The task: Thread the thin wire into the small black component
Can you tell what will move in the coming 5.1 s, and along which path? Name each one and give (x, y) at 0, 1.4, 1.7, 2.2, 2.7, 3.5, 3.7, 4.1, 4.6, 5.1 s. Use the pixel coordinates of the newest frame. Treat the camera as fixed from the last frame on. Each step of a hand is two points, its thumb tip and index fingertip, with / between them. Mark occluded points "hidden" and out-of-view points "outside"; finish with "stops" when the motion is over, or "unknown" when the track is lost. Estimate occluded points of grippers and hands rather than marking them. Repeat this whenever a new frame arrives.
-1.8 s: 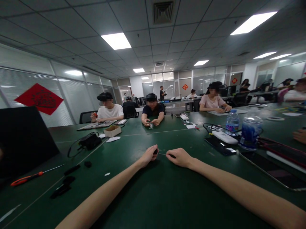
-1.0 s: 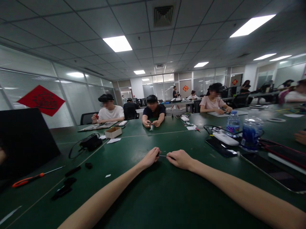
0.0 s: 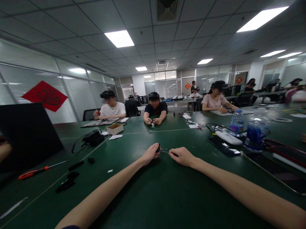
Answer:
left hand: (158, 144)/(161, 150) (161, 147)/(163, 151) (161, 146)/(163, 151) (161, 146)/(161, 149) (159, 150)/(157, 144) (159, 149)/(161, 148) (159, 149)/(161, 149) (159, 151)/(163, 150) (160, 150)/(161, 151) (161, 147)/(160, 150)

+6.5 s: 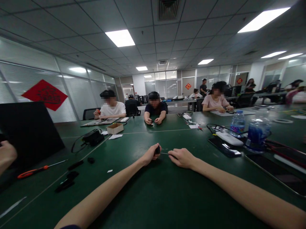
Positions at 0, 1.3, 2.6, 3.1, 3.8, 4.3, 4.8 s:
thin metal pin with black handle: (171, 155) (171, 154) (172, 152) (171, 155) (171, 156) (172, 154) (176, 147)
left hand: (158, 144)/(161, 151) (160, 146)/(160, 152) (160, 146)/(160, 151) (161, 147)/(161, 152) (162, 148)/(162, 153) (161, 147)/(161, 151) (165, 150)/(163, 154)
right hand: (171, 157)/(169, 155) (171, 156)/(170, 155) (172, 155)/(171, 154) (171, 158)/(170, 156) (172, 158)/(171, 157) (171, 156)/(170, 156) (175, 148)/(173, 150)

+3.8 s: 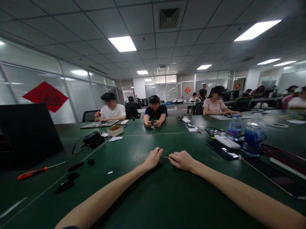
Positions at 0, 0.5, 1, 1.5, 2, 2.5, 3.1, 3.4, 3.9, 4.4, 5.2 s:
thin metal pin with black handle: (171, 158) (171, 156) (176, 149) (171, 158) (171, 158) (170, 156) (171, 156) (170, 157) (176, 149) (171, 157) (171, 157)
right hand: (171, 160)/(171, 159) (171, 157)/(170, 158) (174, 150)/(173, 152) (171, 159)/(170, 159) (171, 160)/(169, 160) (171, 156)/(169, 157) (170, 158)/(169, 159) (170, 159)/(169, 160) (174, 150)/(173, 152) (170, 159)/(169, 160) (171, 158)/(170, 158)

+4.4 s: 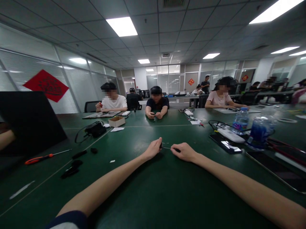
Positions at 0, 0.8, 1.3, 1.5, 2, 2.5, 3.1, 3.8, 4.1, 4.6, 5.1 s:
thin metal pin with black handle: (174, 149) (173, 149) (175, 146) (174, 149) (174, 149) (174, 150) (173, 150) (176, 142) (174, 145) (173, 148) (172, 148)
right hand: (173, 151)/(171, 151) (173, 150)/(172, 150) (174, 148)/(173, 149) (173, 150)/(172, 151) (173, 151)/(172, 151) (173, 152)/(174, 153) (172, 150)/(172, 151) (174, 145)/(174, 146) (173, 147)/(173, 148) (172, 150)/(172, 150) (172, 150)/(172, 150)

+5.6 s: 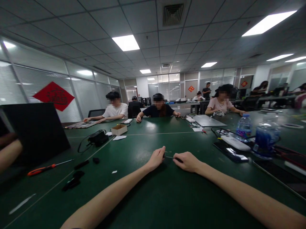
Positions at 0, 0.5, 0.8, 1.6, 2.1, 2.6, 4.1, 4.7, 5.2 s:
right hand: (176, 161)/(175, 160) (175, 160)/(175, 161) (176, 154)/(176, 155) (176, 159)/(175, 160) stops

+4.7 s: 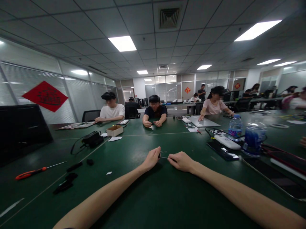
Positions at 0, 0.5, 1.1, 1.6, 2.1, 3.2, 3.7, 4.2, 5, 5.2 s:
right hand: (170, 160)/(171, 162) (170, 160)/(171, 161) (170, 160)/(171, 161) (170, 160)/(170, 162) (170, 159)/(171, 161) (170, 159)/(170, 161) (169, 160)/(170, 161) (173, 152)/(173, 154) (171, 161)/(171, 162) (170, 160)/(171, 161)

